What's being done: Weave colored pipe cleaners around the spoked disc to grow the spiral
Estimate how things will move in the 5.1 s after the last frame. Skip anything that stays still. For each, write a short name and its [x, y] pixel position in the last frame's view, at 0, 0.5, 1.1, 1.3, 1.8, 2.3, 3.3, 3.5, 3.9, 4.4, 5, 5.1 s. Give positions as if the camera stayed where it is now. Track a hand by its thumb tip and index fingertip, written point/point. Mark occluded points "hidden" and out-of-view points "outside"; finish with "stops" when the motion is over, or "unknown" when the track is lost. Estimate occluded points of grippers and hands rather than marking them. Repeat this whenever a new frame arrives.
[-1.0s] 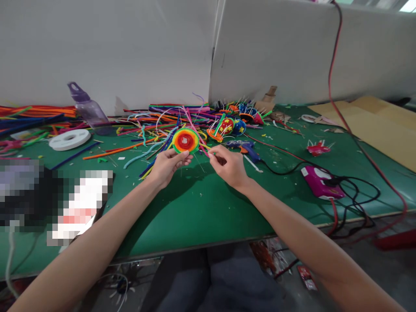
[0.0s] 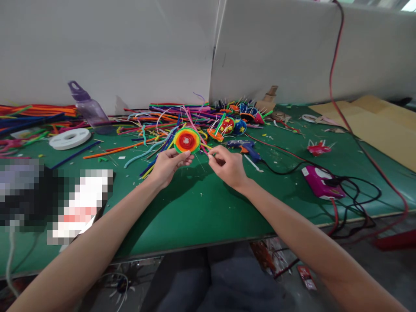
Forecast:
rainbow spiral disc with white spokes: [187, 140] [189, 143] [190, 143] [190, 143] [191, 143] [192, 143] [187, 141] [186, 140] [193, 145] [196, 147] stops
left hand: [192, 152]/[190, 154] [194, 154]/[192, 157] [195, 155]/[192, 157] [195, 155]/[192, 157] [196, 155]/[193, 158] [197, 155]/[194, 158] [193, 154]/[190, 156] [193, 153]/[190, 155] [199, 157]/[195, 161] [202, 160]/[197, 163] stops

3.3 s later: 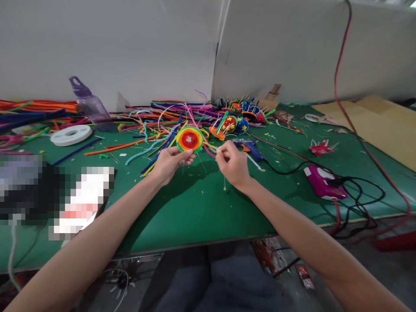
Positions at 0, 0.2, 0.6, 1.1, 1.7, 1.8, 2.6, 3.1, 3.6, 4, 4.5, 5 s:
rainbow spiral disc with white spokes: [189, 139] [188, 137] [195, 142] [198, 145] [200, 144] [201, 144] [191, 139] [192, 140] [192, 140] [192, 139] [195, 141] [195, 142]
left hand: [195, 151]/[192, 154] [195, 150]/[192, 153] [201, 155]/[196, 158] [204, 157]/[199, 161] [206, 158]/[200, 161] [207, 158]/[201, 161] [197, 152]/[193, 154] [197, 152]/[193, 155] [197, 152]/[194, 156] stops
right hand: [218, 151]/[218, 157] [209, 156]/[210, 160] [210, 154]/[206, 156] [212, 155]/[210, 159] [215, 154]/[212, 159] [214, 154]/[212, 160] [216, 147]/[213, 150] [217, 156]/[216, 160] [210, 148]/[219, 163] [204, 151]/[202, 150] [205, 150]/[211, 154] [201, 153]/[205, 155]

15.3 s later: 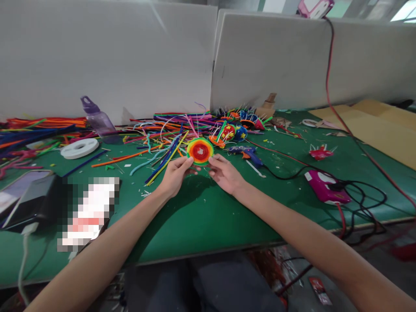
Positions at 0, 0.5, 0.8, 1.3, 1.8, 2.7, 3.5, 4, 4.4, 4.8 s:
rainbow spiral disc with white spokes: [200, 151] [202, 149] [210, 145] [202, 155] stops
left hand: [197, 159]/[198, 164] [199, 163]/[199, 162] [171, 146]/[177, 146] [188, 157]/[189, 154] [191, 160]/[185, 153] [188, 158]/[181, 152] [191, 157]/[183, 153] [192, 158]/[185, 157] [194, 158]/[183, 160] [191, 157]/[182, 157]
right hand: [207, 159]/[214, 161] [210, 155]/[216, 156] [218, 151]/[222, 151] [211, 156]/[214, 158] [207, 159]/[209, 158] [206, 160]/[208, 161] [206, 162]/[208, 163] [206, 161]/[208, 163] [203, 165]/[205, 165] [204, 165]/[205, 165]

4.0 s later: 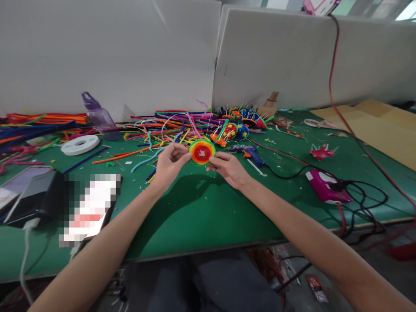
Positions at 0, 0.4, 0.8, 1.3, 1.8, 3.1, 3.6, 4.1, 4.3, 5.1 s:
rainbow spiral disc with white spokes: [202, 152] [201, 150] [201, 150] [201, 150] [202, 150] [154, 129] [148, 132] [150, 130] [150, 131] [153, 132]
yellow pipe cleaner: [181, 140] [181, 140] [181, 140] [181, 140] [181, 140] [181, 140] [181, 140] [174, 133] [173, 132] [194, 129]
left hand: [194, 155]/[186, 154] [195, 156]/[185, 158] [193, 154]/[183, 154] [193, 153]/[189, 154] [193, 153]/[192, 154] [152, 139]/[146, 140] [145, 138]/[142, 140] [148, 138]/[144, 140] stops
right hand: [208, 159]/[210, 161] [205, 162]/[207, 163] [205, 163]/[207, 163] [208, 157]/[207, 164] [209, 156]/[208, 167] [209, 154]/[207, 155] [177, 149]/[171, 152] unknown

